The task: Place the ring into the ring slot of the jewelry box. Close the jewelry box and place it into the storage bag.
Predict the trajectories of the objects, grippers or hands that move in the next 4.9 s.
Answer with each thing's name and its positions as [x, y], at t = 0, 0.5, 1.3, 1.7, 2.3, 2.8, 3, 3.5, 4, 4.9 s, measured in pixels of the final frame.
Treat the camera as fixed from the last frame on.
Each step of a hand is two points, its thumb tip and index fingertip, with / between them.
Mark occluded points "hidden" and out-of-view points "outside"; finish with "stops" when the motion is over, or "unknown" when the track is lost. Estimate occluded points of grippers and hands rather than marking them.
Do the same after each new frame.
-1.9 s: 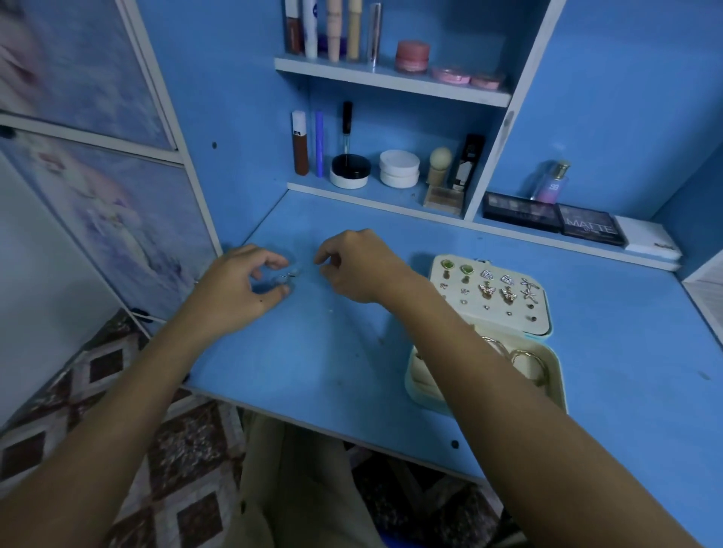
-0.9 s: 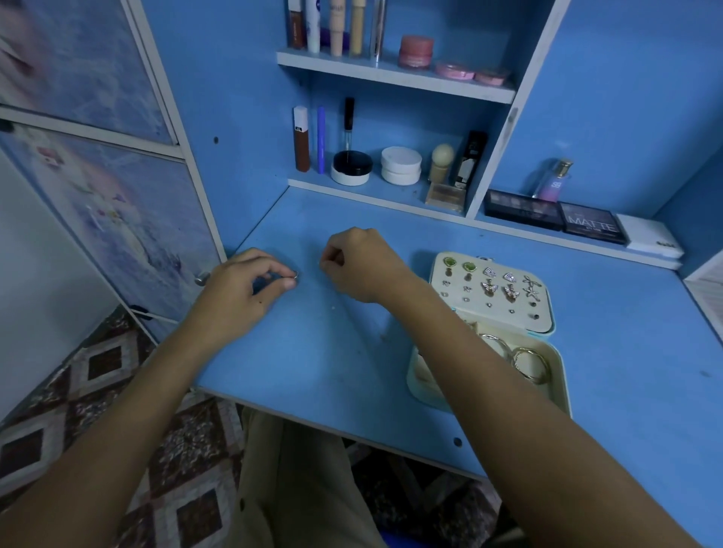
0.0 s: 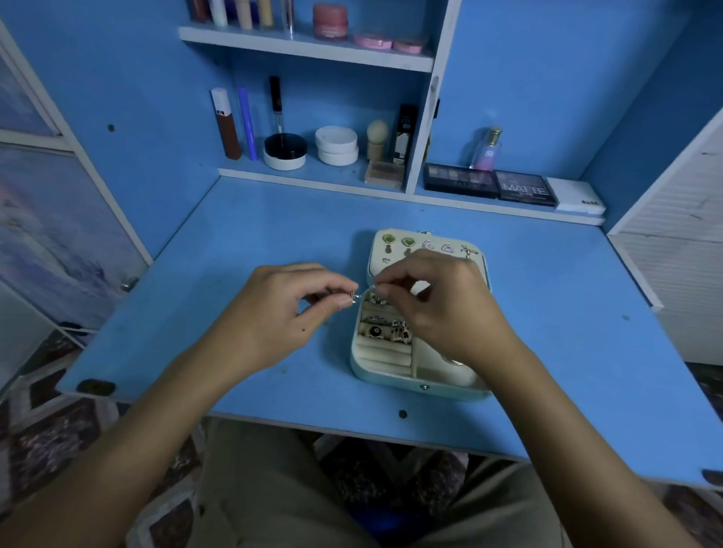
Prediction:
silver ring with decorative top: [355, 297] [381, 346] [380, 360] [379, 361] [367, 354] [367, 354] [367, 354] [367, 354] [367, 354] hidden
thin silver ring: [372, 289] [393, 345] [391, 364] [390, 364] [395, 361] [395, 361] [395, 361] [395, 361] [395, 361] hidden
mint green jewelry box: [418, 316] [418, 316] [418, 316] [418, 316] [418, 316] [418, 316] [432, 311] [432, 291] [435, 267] [446, 294]
left hand: [347, 297]/[355, 286] [379, 343]/[379, 339] [376, 359]/[380, 359] [372, 361]/[383, 360] [366, 238]/[374, 228] [378, 231]/[387, 229] [378, 238]/[383, 231] [382, 215]/[384, 216] [382, 182]/[385, 180] [363, 303]/[373, 283]
right hand: [381, 288]/[378, 284] [398, 345]/[398, 345] [402, 364]/[405, 373] [404, 366]/[405, 375] [499, 252]/[491, 243] [491, 260]/[483, 273] [488, 258]/[477, 264] [483, 236]/[475, 232] [492, 201]/[486, 198] [509, 322]/[500, 298]

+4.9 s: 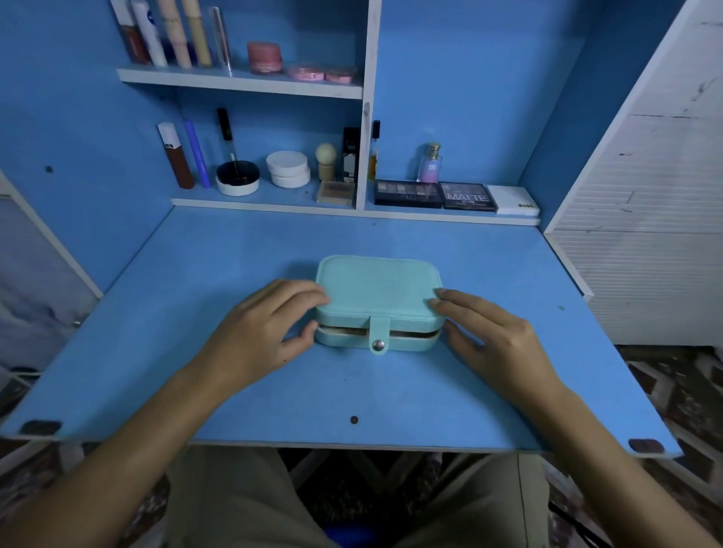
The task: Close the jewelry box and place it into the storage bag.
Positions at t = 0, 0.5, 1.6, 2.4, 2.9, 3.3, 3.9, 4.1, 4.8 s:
mint green jewelry box: [378, 301] [377, 303] [383, 277] [384, 276] [375, 298] [371, 316] [370, 340] stops
left hand: [310, 317]/[320, 297] [337, 339]/[328, 302] [355, 303]/[362, 248] [360, 290]/[385, 268] [352, 333]/[334, 249] [344, 364]/[334, 276] [342, 235]/[340, 216] [344, 128]/[341, 100] outside
right hand: [450, 322]/[437, 300] [426, 351]/[432, 313] [411, 305]/[412, 255] [410, 301]/[412, 252] [408, 339]/[419, 263] [407, 365]/[415, 290] [424, 255]/[425, 218] [440, 145]/[451, 106] outside

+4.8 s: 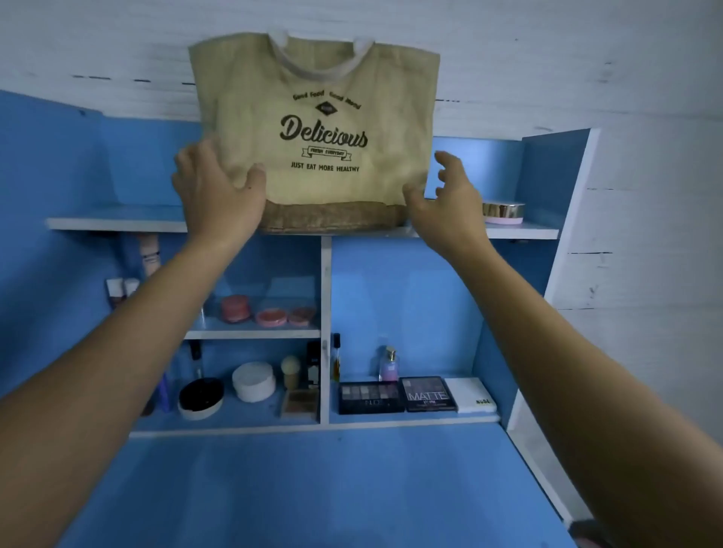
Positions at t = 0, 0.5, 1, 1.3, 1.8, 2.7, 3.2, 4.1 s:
beige printed tote bag: [319, 138] [321, 137] [320, 85] [325, 148] [336, 360] [336, 443] stops
left hand: [259, 165]/[219, 140] [251, 179]/[243, 169] [224, 139]/[219, 112] [213, 213]/[195, 170] [257, 412]/[232, 374] outside/[283, 504] outside [299, 518]/[306, 518]
right hand: [412, 180]/[438, 149] [393, 196]/[411, 185] [408, 173]/[423, 149] [423, 245]/[470, 189] [408, 421]/[458, 363] [405, 506]/[409, 480] outside outside/[334, 518]

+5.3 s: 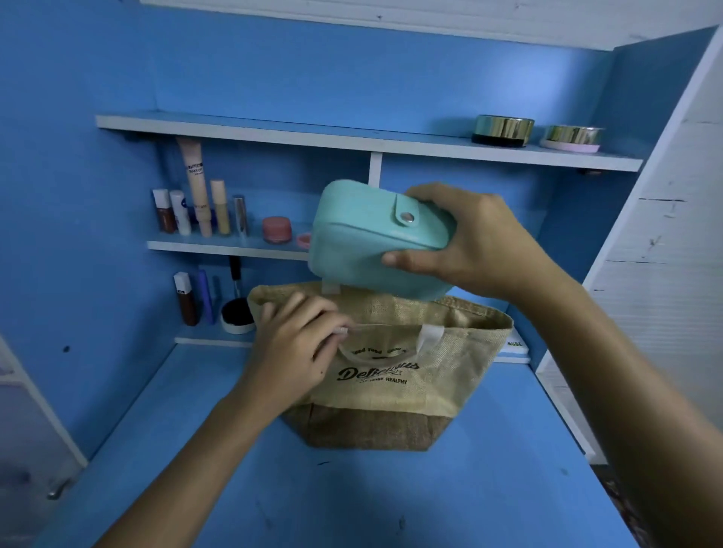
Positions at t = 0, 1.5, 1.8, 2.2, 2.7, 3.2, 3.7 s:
mint green jewelry box: [381, 241] [415, 338] [415, 338] [415, 338] [415, 338] hidden hidden
beige printed tote bag: [373, 367] [383, 385] [384, 383] [380, 383] stops
left hand: [337, 330]/[343, 327] [378, 318]/[341, 343] [418, 319]/[386, 334] [471, 334]/[443, 335] [454, 331]/[441, 336] [307, 304]/[284, 288] [283, 282]/[273, 286]
right hand: [386, 258]/[399, 201] [411, 308]/[420, 299] [496, 330]/[488, 315] [507, 333]/[490, 342] [511, 328]/[489, 337] [504, 332]/[497, 342] [500, 341]/[485, 329]

